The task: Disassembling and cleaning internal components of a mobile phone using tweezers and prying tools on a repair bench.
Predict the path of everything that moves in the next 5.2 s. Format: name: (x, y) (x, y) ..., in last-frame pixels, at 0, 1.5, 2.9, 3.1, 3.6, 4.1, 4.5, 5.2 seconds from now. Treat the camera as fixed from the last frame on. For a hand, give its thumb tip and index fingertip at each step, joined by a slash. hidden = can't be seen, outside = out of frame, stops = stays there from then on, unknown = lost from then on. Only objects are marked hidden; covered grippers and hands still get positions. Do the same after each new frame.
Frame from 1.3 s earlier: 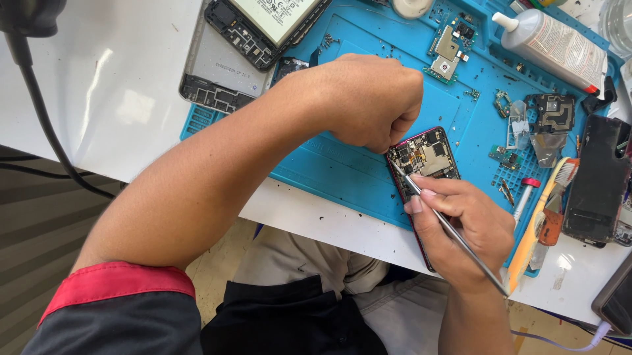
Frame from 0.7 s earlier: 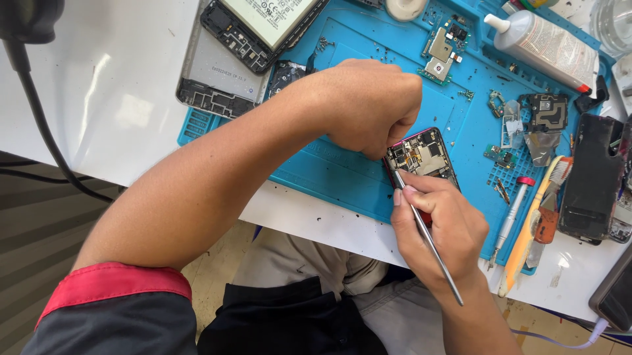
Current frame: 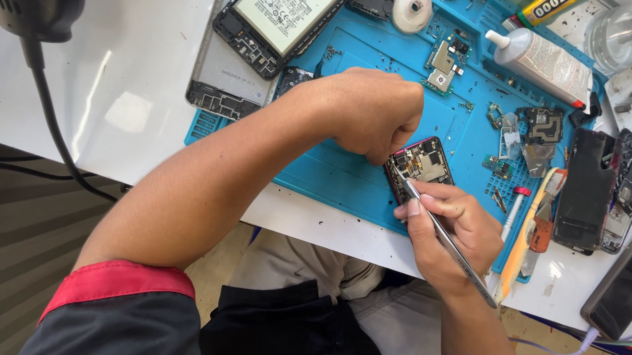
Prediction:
metal tweezers: (443, 236) (443, 237) (439, 239) (435, 240) (419, 241) (402, 251) (401, 250) (417, 240)
right hand: (415, 202)/(423, 205) (415, 203)/(422, 208) (411, 203)/(418, 206) (411, 203)/(414, 206) (403, 207)/(402, 213) (394, 205)/(396, 217) (390, 205)/(394, 211) (400, 208)/(404, 212)

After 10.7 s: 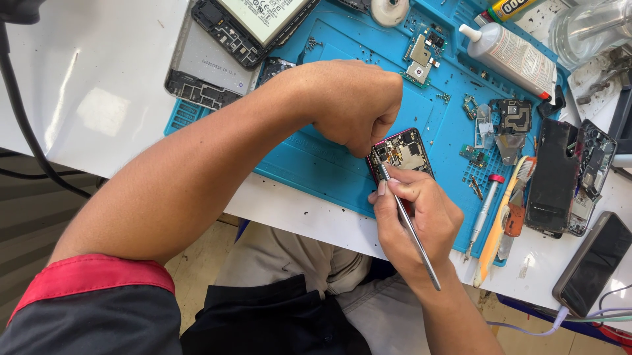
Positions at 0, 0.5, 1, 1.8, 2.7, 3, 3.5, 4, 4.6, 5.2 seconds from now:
metal tweezers: (407, 223) (422, 221) (414, 220) (414, 222) (415, 222) (413, 221) (423, 218) (446, 217) stops
opened phone with orange battery: (409, 189) (409, 188) (411, 188) (409, 190) (410, 190) (411, 190) (414, 190) (424, 195) (431, 195) (434, 196)
left hand: (352, 144)/(358, 150) (355, 145)/(358, 149) (357, 148)/(361, 147) (357, 148)/(359, 149) (357, 144)/(361, 149) (357, 145)/(360, 149) (365, 150)/(361, 147) (369, 149)/(364, 144) (367, 140)/(363, 148) (371, 141)/(358, 133)
right hand: (386, 183)/(391, 196) (393, 186)/(403, 193) (391, 186)/(397, 194) (392, 188)/(399, 196) (391, 186)/(397, 193) (389, 186)/(397, 193) (397, 185)/(405, 191) (423, 183)/(430, 192) (428, 182)/(436, 190) (426, 181)/(434, 186)

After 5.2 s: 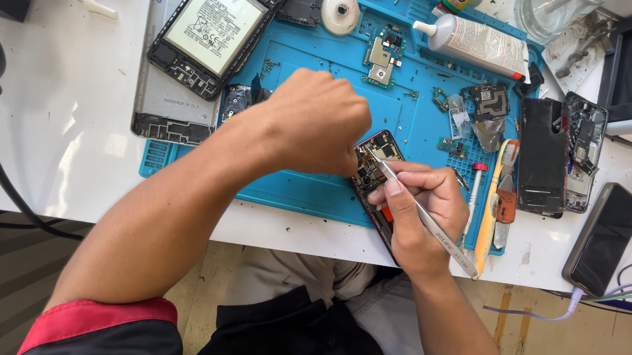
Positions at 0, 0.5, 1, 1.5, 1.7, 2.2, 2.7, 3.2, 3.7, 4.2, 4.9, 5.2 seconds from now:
metal tweezers: (423, 214) (423, 213) (424, 211) (439, 213) (437, 210) (434, 212) stops
opened phone with orange battery: (397, 197) (391, 199) (394, 198) (410, 196) (412, 195) (413, 196) (406, 197) stops
left hand: (339, 147)/(324, 142) (346, 116)/(317, 119) (357, 142)/(352, 145) (345, 139)/(336, 155) (332, 140)/(335, 164) (341, 136)/(344, 155) (349, 137)/(337, 145) (339, 114)/(328, 120) (378, 125)/(336, 131) (373, 121)/(355, 132) (344, 129)/(346, 148) (366, 117)/(348, 127)
right hand: (393, 182)/(403, 186) (395, 181)/(406, 187) (395, 177)/(403, 184) (413, 176)/(425, 174) (415, 177)/(426, 172) (409, 178)/(421, 172) (408, 178)/(417, 174) stops

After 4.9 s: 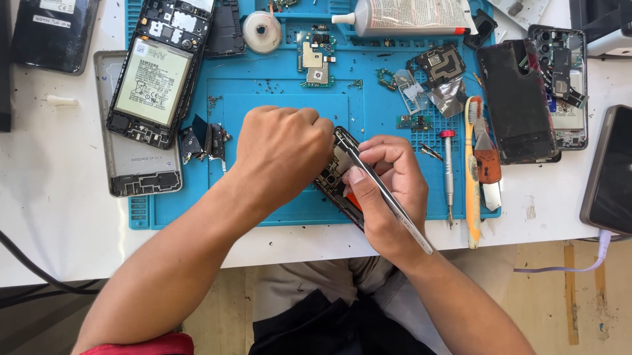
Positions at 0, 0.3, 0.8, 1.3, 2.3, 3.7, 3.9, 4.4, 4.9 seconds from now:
metal tweezers: (386, 194) (385, 195) (380, 196) (376, 194) (416, 180) (442, 189) (442, 188) (438, 186) (443, 193)
opened phone with orange battery: (359, 190) (361, 192) (357, 190) (358, 190) (374, 188) (377, 189) (377, 189) (372, 190) (362, 196)
left hand: (300, 137)/(304, 155) (316, 120)/(303, 134) (322, 114)/(294, 132) (323, 118)/(296, 135) (329, 130)/(327, 128) (337, 131)/(301, 141) (338, 131)/(301, 141) (339, 128)/(302, 137) (367, 168)/(340, 173)
right hand: (355, 170)/(362, 162) (355, 169)/(363, 163) (349, 170)/(355, 168) (345, 171)/(351, 171) (384, 166)/(392, 162) (435, 213)/(452, 205) (436, 214)/(453, 205) (440, 211)/(452, 200) (360, 238)/(385, 179)

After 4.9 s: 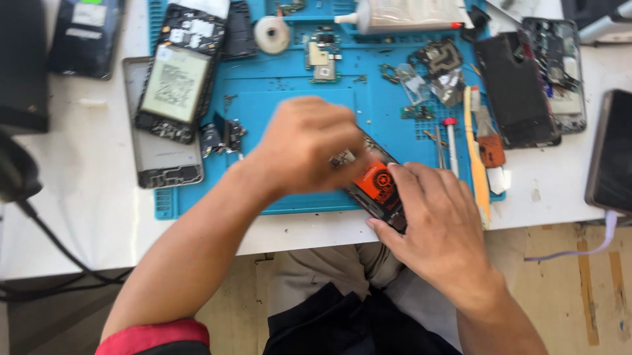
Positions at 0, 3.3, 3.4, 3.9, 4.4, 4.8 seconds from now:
opened phone with orange battery: (373, 181) (315, 155) stops
black phone back cover: (516, 90) (516, 90) (516, 90) (516, 90) (521, 88) (568, 77)
right hand: (372, 224)/(394, 167) (431, 269)/(451, 244) (445, 306)/(464, 282) (549, 155)/(563, 145) (538, 126)/(563, 127) (586, 129)/(590, 134)

